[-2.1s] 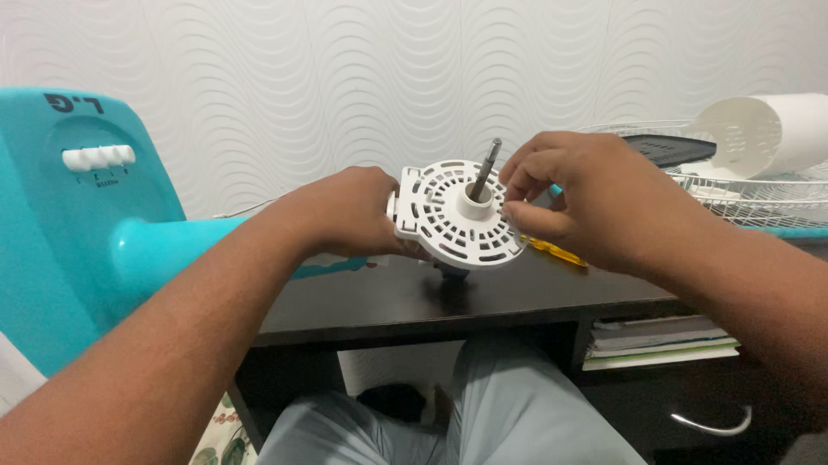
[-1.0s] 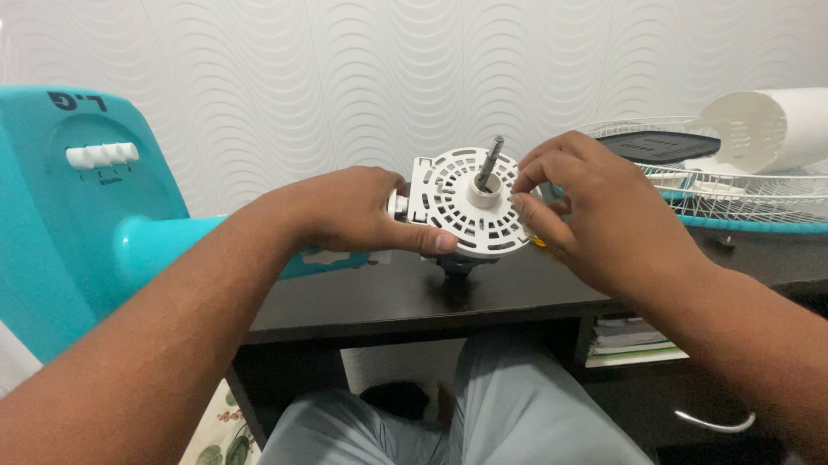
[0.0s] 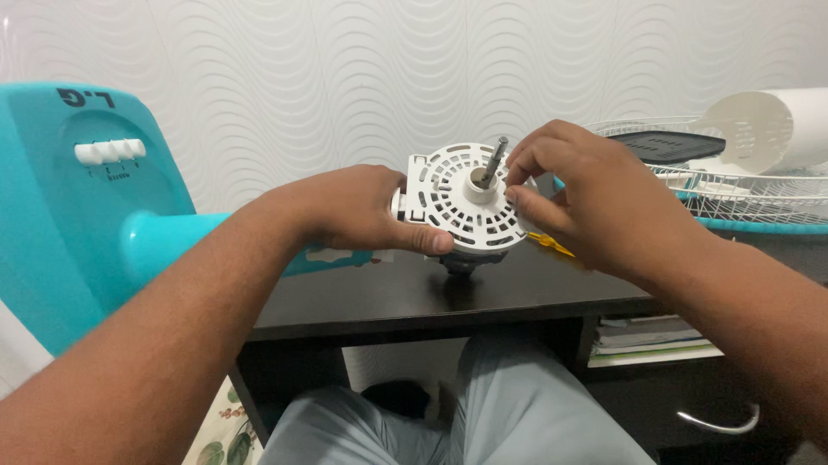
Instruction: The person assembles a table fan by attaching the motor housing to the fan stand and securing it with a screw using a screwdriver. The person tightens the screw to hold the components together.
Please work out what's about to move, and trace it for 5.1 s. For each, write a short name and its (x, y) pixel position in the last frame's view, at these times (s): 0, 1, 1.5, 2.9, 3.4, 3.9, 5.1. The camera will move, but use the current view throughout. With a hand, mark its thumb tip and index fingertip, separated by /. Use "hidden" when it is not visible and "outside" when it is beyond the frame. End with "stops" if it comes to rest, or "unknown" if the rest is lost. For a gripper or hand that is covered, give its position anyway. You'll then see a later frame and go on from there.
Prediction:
left hand: (451, 255)/(406, 227) (438, 277)/(410, 233) (444, 259)/(410, 212) (453, 191)/(398, 238) (460, 196)/(399, 235) (466, 221)/(405, 236) (466, 218)/(410, 237)
right hand: (511, 200)/(520, 180) (509, 207)/(530, 196) (517, 207)/(533, 195) (508, 213)/(522, 191) (521, 206)/(536, 195) (522, 202)/(526, 191) (511, 245)/(504, 262)

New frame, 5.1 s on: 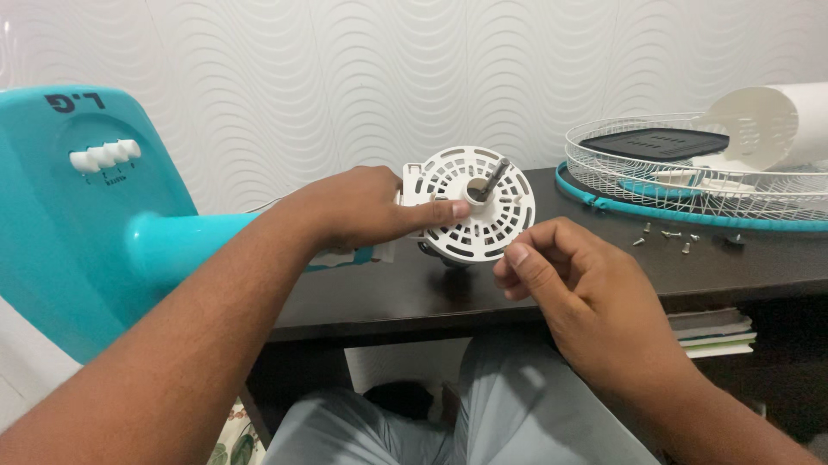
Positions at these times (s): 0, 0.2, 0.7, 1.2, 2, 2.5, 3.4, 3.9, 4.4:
right hand: (514, 245)/(507, 262) (518, 243)/(517, 260) (524, 205)/(524, 199) (529, 206)/(530, 201) (518, 209)/(518, 207) (512, 215)/(519, 206) (507, 214)/(517, 205) (513, 213)/(512, 200) (510, 212)/(520, 196)

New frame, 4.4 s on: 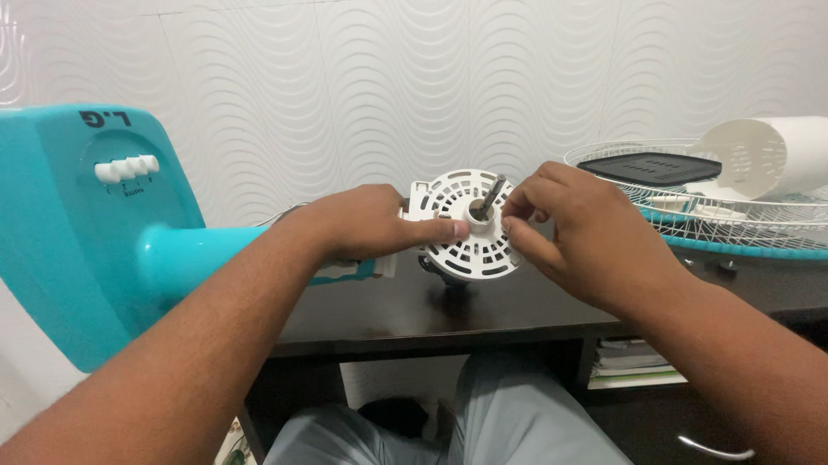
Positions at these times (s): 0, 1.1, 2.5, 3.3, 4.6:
teal table fan stand: (150, 248) (133, 255) stops

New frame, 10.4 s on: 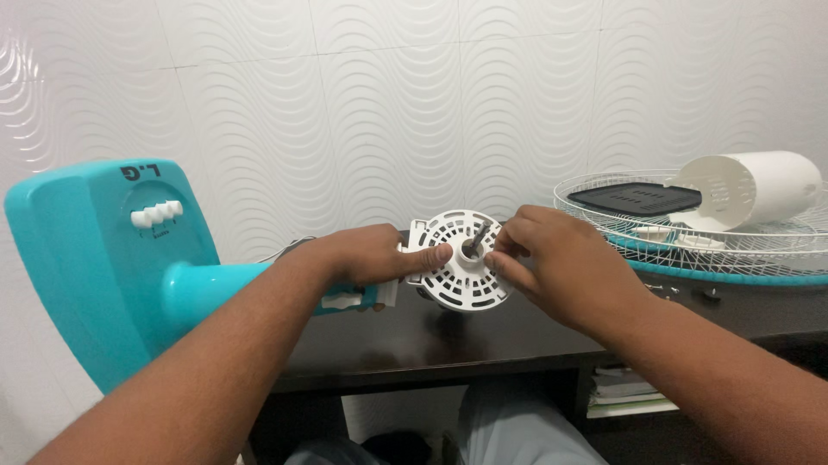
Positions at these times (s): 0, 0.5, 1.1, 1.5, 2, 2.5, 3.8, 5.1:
teal table fan stand: (162, 282) (162, 281) (171, 276) (174, 271) (170, 271) (188, 268) (179, 270) (180, 268)
left hand: (454, 255)/(409, 287) (454, 256)/(408, 287) (458, 257)/(415, 283) (468, 275)/(405, 294) (464, 273)/(410, 283) (441, 249)/(399, 283) (459, 281)/(405, 285) (461, 281)/(408, 284)
right hand: (493, 263)/(509, 254) (493, 265)/(508, 251) (502, 267)/(505, 256) (503, 274)/(520, 262) (500, 272)/(516, 267) (550, 296)/(568, 279) (533, 277)/(543, 277) (543, 283)/(563, 297)

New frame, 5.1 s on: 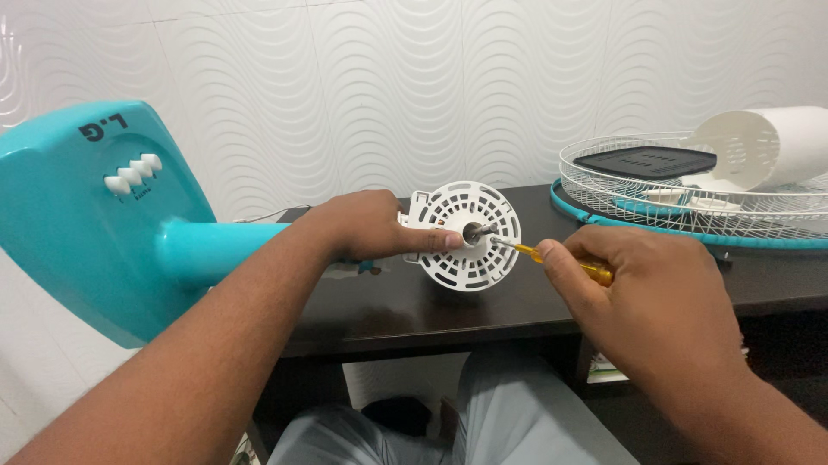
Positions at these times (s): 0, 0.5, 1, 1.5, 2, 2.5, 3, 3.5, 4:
yellow-handled screwdriver: (556, 261) (552, 265) (551, 269) (544, 265) (535, 259) (545, 260) (552, 260) stops
right hand: (549, 253)/(569, 268) (532, 271)/(551, 250) (543, 285)/(565, 265) (538, 264)/(567, 262) (552, 257)/(574, 276) (558, 269)/(584, 281) (549, 268)/(570, 252) (533, 273)/(560, 256) (544, 273)/(578, 252)

